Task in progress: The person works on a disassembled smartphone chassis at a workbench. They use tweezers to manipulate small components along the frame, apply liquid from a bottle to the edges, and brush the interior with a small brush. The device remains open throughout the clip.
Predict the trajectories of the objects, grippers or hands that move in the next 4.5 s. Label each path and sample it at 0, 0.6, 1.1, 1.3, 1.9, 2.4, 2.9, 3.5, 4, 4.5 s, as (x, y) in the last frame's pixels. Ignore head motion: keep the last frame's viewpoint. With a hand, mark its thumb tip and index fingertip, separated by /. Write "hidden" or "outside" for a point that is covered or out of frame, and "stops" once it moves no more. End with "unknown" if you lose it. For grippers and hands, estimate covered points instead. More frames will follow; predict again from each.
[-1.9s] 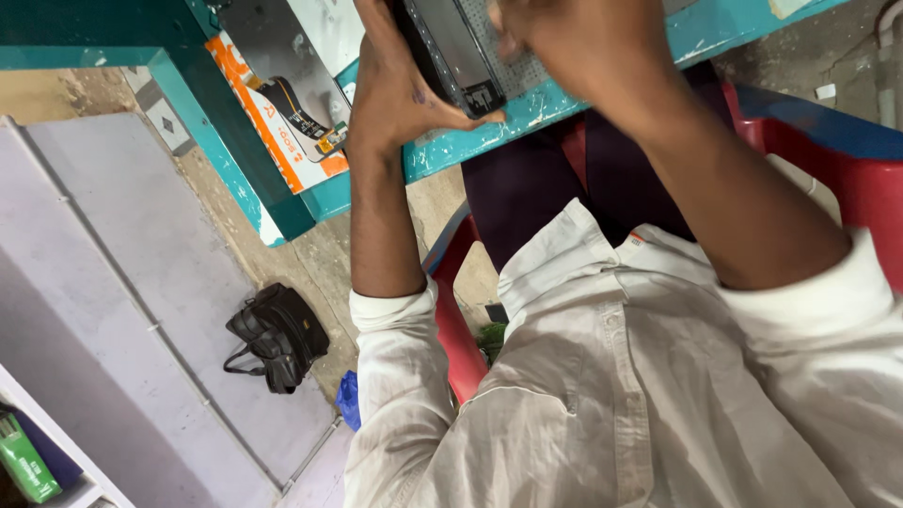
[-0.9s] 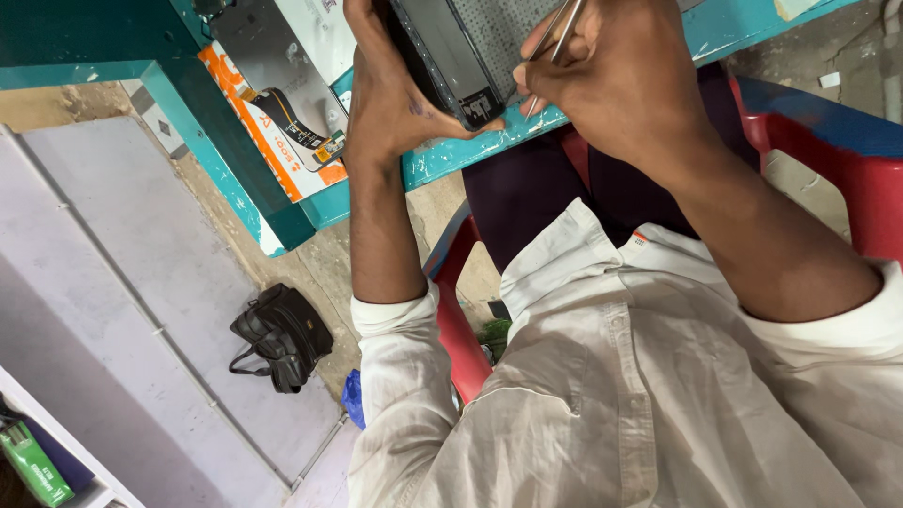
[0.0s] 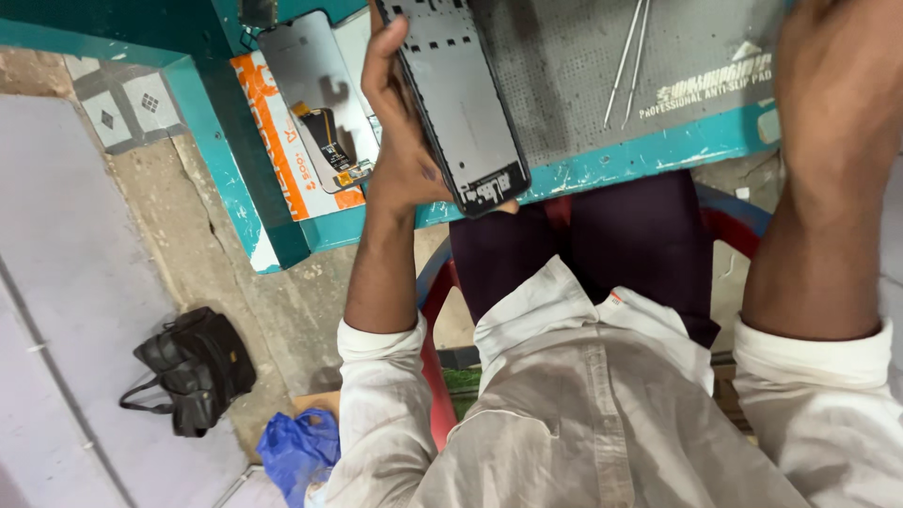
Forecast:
black smartphone chassis: (454, 96) (448, 133) (414, 152) (429, 158) (438, 157) (425, 143) (440, 141) (517, 199) (507, 155) (492, 107)
small brush with green and black handle: hidden (615, 10) (560, 72) (556, 55) (566, 136) outside (814, 8) stops
left hand: (514, 215)/(397, 28) (500, 270)/(384, 82) (473, 277)/(346, 102) (462, 286)/(377, 125) (494, 276)/(386, 135) (520, 247)/(365, 128) (534, 206)/(361, 178) (469, 333)/(424, 102) (521, 265)/(495, 61) (524, 221)/(452, 31)
right hand: (829, 5)/(823, 8) (634, 30)/outside (589, 71)/(562, 65) (609, 57)/(569, 56) (626, 131)/(584, 142) (766, 23)/outside (557, 192)/(546, 152) (542, 61)/(536, 52) (494, 43)/(486, 62) outside

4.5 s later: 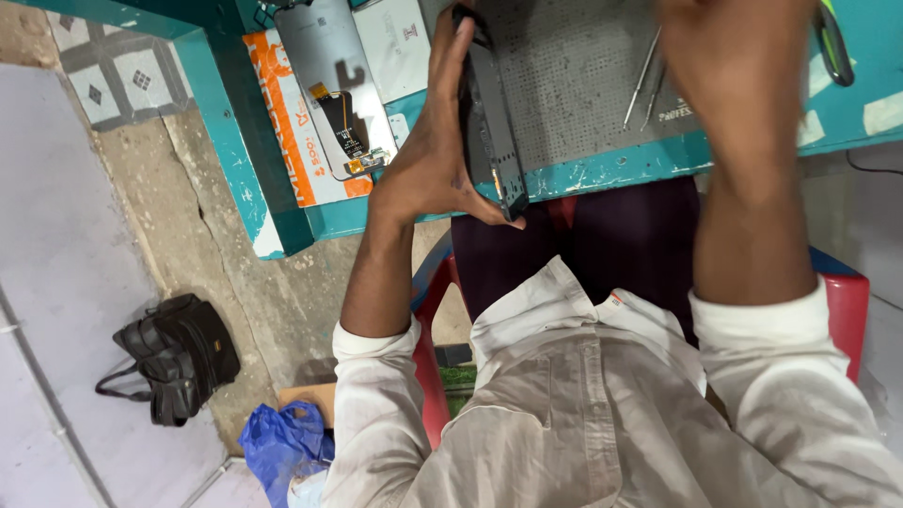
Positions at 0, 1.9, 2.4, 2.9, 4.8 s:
black smartphone chassis: (491, 116) (488, 110) (484, 107) (487, 113) (470, 159)
metal tweezers: (649, 78) (517, 15) (525, 55) (526, 57) (506, 95)
left hand: (517, 230)/(453, 37) (520, 230)/(454, 32) (515, 226)/(447, 34) (511, 224)/(446, 38) (491, 280)/(419, 88)
right hand: outside/(683, 1) outside (524, 21)/(518, 33) (533, 30)/(525, 49) outside

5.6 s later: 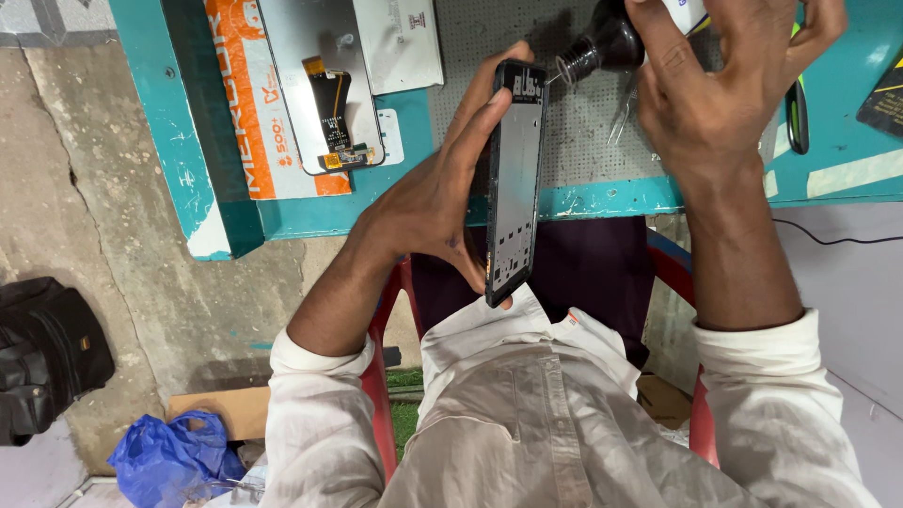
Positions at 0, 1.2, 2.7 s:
black smartphone chassis: (516, 181) (512, 173) (496, 163)
dark bottle with white label: (632, 28) (620, 53) (596, 91)
left hand: (482, 306)/(499, 102) (493, 308)/(485, 102) (497, 287)/(454, 67)
right hand: (688, 52)/(638, 15) (658, 39)/(609, 36) (590, 84)/(574, 95)

